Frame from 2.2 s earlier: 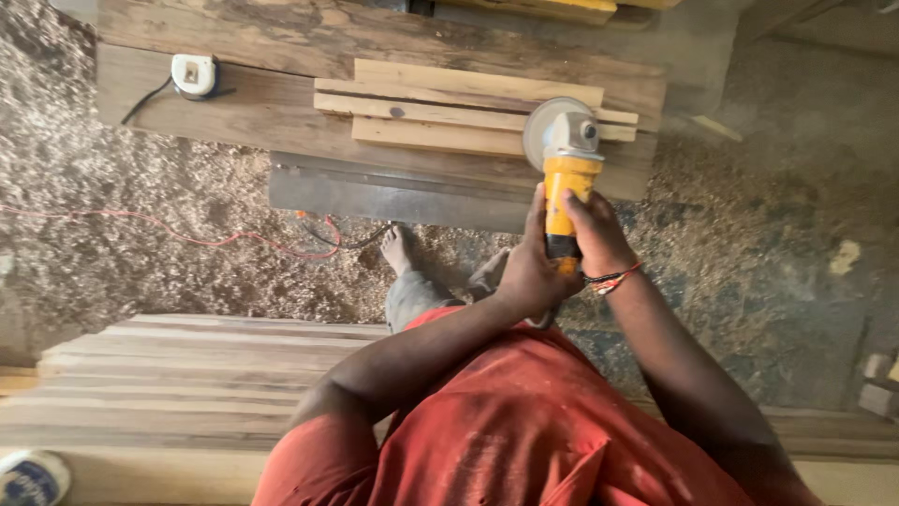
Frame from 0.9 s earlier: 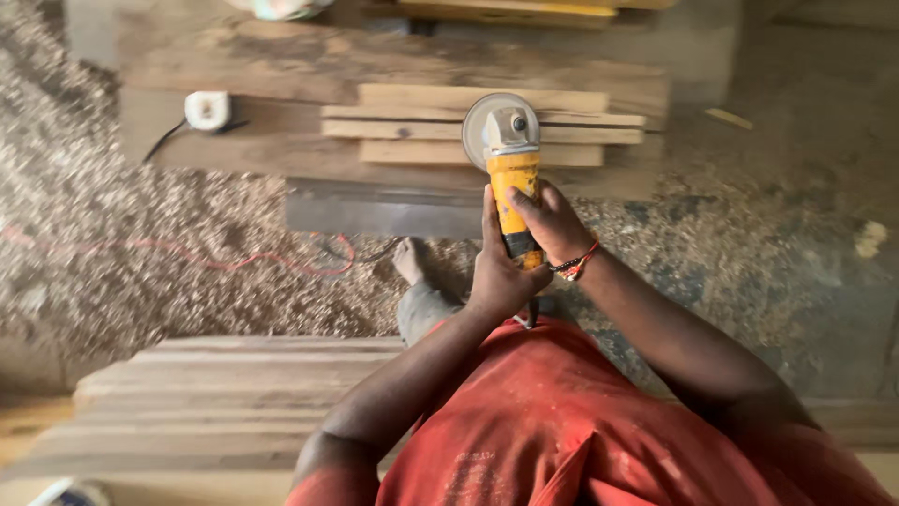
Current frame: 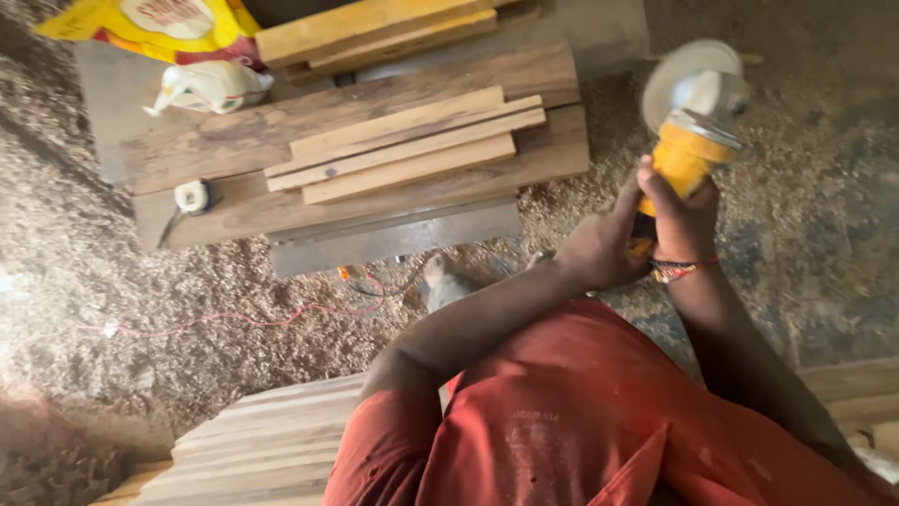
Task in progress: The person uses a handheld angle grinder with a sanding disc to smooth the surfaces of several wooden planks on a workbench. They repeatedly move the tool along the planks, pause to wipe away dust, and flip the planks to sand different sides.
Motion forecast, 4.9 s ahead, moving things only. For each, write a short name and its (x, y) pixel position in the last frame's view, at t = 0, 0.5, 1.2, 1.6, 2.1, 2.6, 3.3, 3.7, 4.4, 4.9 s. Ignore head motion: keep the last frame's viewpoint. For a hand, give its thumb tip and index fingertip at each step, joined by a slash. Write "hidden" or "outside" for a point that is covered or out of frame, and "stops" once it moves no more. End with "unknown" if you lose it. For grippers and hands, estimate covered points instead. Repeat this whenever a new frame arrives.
yellow angle grinder: (683, 157) (544, 199) (535, 220) (519, 210) (498, 193) (472, 220) (344, 383) outside outside (77, 231)
plank bundle with protruding middle planks: (407, 145) (411, 143) (429, 123) (413, 105) (405, 143) (390, 152) (390, 152) (390, 152) (390, 152) (378, 150)
left hand: (657, 255)/(637, 163) (407, 182)/(421, 101) (411, 143)/(398, 72) (415, 149)/(417, 58) (410, 177)/(432, 132) (374, 200)/(356, 154) (492, 329)/(497, 277) (436, 306)/(419, 268) (250, 262)/(236, 229) (228, 243)/(195, 238)
right hand: (645, 170)/(657, 155) (615, 204)/(628, 197) (592, 239)/(609, 236) (581, 230)/(604, 222) (586, 216)/(599, 205) (584, 206)/(594, 193) (530, 210)/(531, 201) (450, 204)/(450, 195) (261, 220)/(267, 188) (358, 199)/(326, 121)

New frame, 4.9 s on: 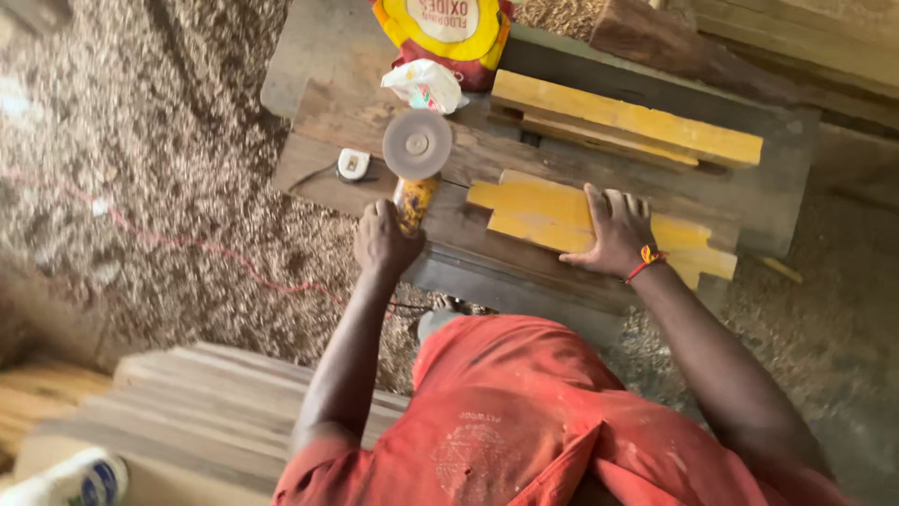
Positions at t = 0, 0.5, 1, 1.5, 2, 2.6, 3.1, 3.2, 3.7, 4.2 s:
yellow angle grinder: (413, 194) (409, 201) (413, 195) (427, 180) (426, 181) (381, 365) stops
plank bundle with protruding middle planks: (601, 229) (639, 253) (652, 232) (672, 227) (649, 190) (653, 209) (465, 166) (421, 172) (303, 275) (290, 315)
left hand: (418, 235)/(393, 215) (413, 233)/(378, 216) (420, 231)/(372, 195) (434, 226)/(383, 186) (431, 237)/(386, 201) (573, 283)/(561, 228) (508, 254)/(485, 212) (465, 256)/(443, 219) (278, 331)/(288, 293) (281, 327)/(281, 324)
right hand: (566, 262)/(590, 187) (603, 285)/(637, 210) (619, 267)/(646, 184) (635, 257)/(657, 184) (640, 190)/(659, 163) (660, 215)/(666, 160) (508, 231)/(503, 143) (490, 259)/(472, 190) (509, 346)/(493, 319) (474, 302)/(463, 288)

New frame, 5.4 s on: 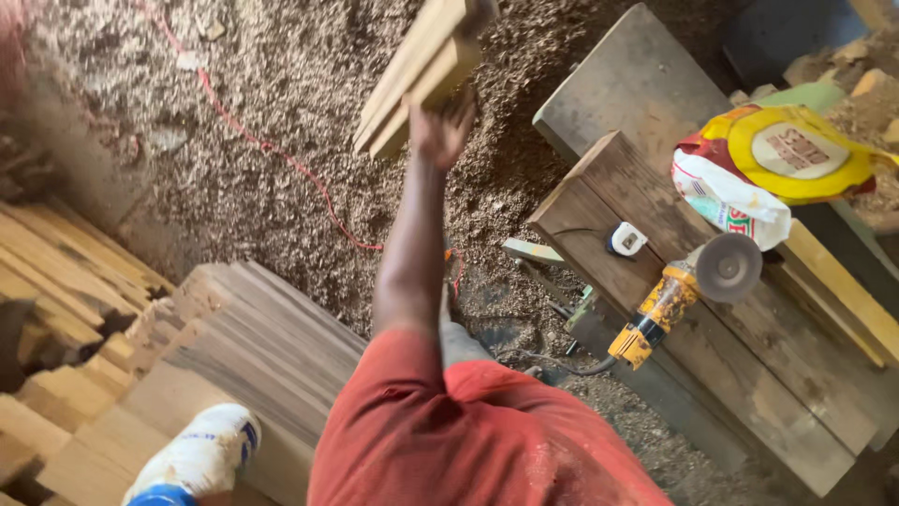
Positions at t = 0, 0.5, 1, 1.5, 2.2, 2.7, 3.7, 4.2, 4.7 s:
yellow angle grinder: (670, 298) (670, 298) (669, 281) (685, 279) (675, 273) (645, 354) (631, 382) (605, 381) (611, 397)
plank bundle with protruding middle planks: (421, 73) (408, 47) stops
plank bundle with longer outer planks: (840, 292) (840, 292) (842, 285) (886, 291) (800, 372) (757, 374) (713, 349) (735, 364) (729, 340)
left hand: (411, 79)/(450, 77) (485, 201)/(479, 193) (608, 279)/(585, 238) (610, 263)/(586, 238) (600, 265)/(584, 238) (565, 326)/(552, 284) (564, 359)/(551, 326) (536, 358)/(530, 323) (547, 372)/(541, 332)
right hand: (601, 372)/(592, 363) (689, 435)/(688, 430) (749, 272)/(808, 240) (807, 267)/(853, 250) (776, 346)/(782, 326) (687, 369)/(749, 322) (696, 332)/(761, 334) (688, 382)/(778, 368) (691, 352)/(769, 349)

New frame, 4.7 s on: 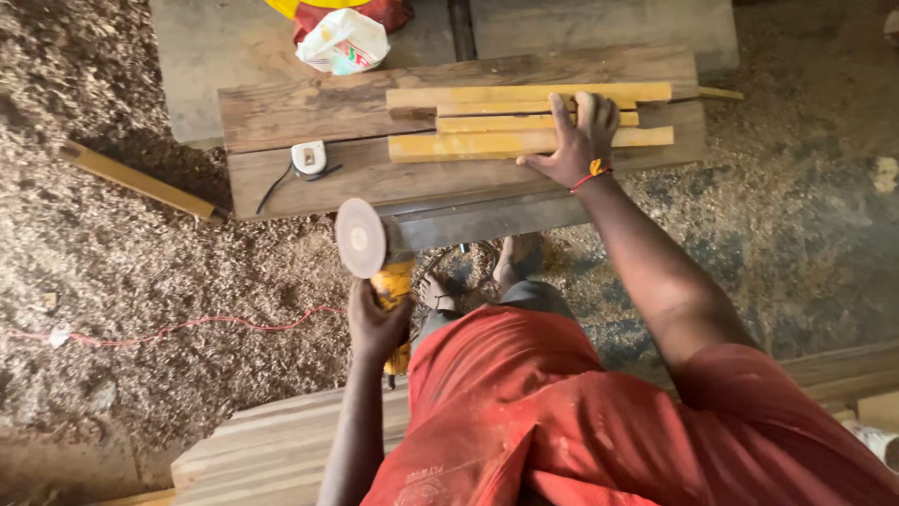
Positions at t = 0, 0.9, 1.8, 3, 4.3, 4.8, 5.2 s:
yellow angle grinder: (389, 281) (640, 175) (581, 161) (499, 181) (576, 158) (557, 165) (619, 161)
plank bundle with longer outer planks: (530, 122) (508, 123) stops
left hand: (409, 296)/(377, 273) (634, 240)/(616, 187) (571, 297)/(554, 214) (542, 254)/(470, 194) (612, 244)/(545, 171) (623, 237)/(544, 173) (661, 236)/(589, 173)
right hand: (519, 162)/(554, 97) (632, 214)/(584, 192) (573, 183)/(555, 173) (506, 190)/(493, 194) (581, 164)/(557, 172) (561, 175)/(541, 183) (626, 164)/(598, 168)

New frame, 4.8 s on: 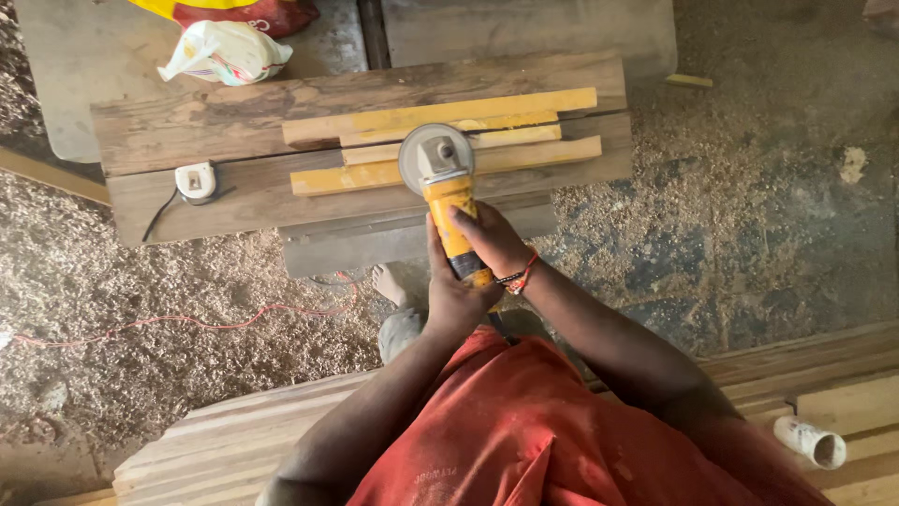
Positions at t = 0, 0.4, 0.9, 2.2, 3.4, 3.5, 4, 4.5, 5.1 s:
yellow angle grinder: (449, 201) (515, 195) (553, 173) (518, 185) (356, 199) (372, 197) (379, 199) (422, 187) (462, 182)
left hand: (506, 278)/(431, 211) (551, 274)/(485, 207) (587, 259)/(521, 184) (550, 272)/(486, 199) (403, 276)/(332, 218) (413, 276)/(346, 216) (425, 273)/(354, 213) (459, 264)/(399, 205) (490, 262)/(425, 193)
right hand: (456, 209)/(443, 213) (520, 200)/(500, 198) (558, 178)/(535, 177) (524, 191)/(505, 191) (364, 203)/(358, 207) (380, 199)/(373, 204) (384, 201)/(378, 206) (430, 191)/(418, 195) (468, 184)/(454, 188)

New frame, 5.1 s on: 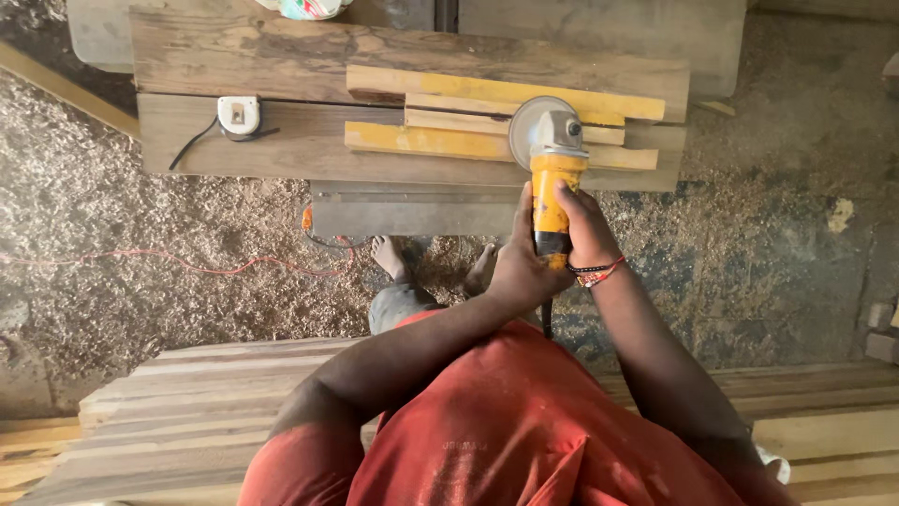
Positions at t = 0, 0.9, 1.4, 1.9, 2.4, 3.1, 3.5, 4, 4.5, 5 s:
yellow angle grinder: (555, 180) (620, 188) (520, 173) (635, 192) (540, 174) (460, 170) (505, 171) (628, 193) (706, 213) (658, 235)
left hand: (572, 268)/(516, 183) (632, 277)/(585, 186) (572, 261)/(503, 191) (661, 282)/(606, 200) (578, 264)/(507, 189) (495, 262)/(429, 182) (536, 266)/(474, 184) (641, 283)/(599, 195) (668, 301)/(673, 208) (416, 129)/(408, 68)
right hand: (558, 183)/(534, 183) (622, 194)/(594, 193) (518, 184)/(498, 183) (637, 198)/(610, 196) (543, 181)/(522, 183) (467, 178)/(450, 181) (510, 181)/(491, 180) (632, 200)/(603, 197) (675, 218)/(678, 208) (633, 234)/(638, 226)

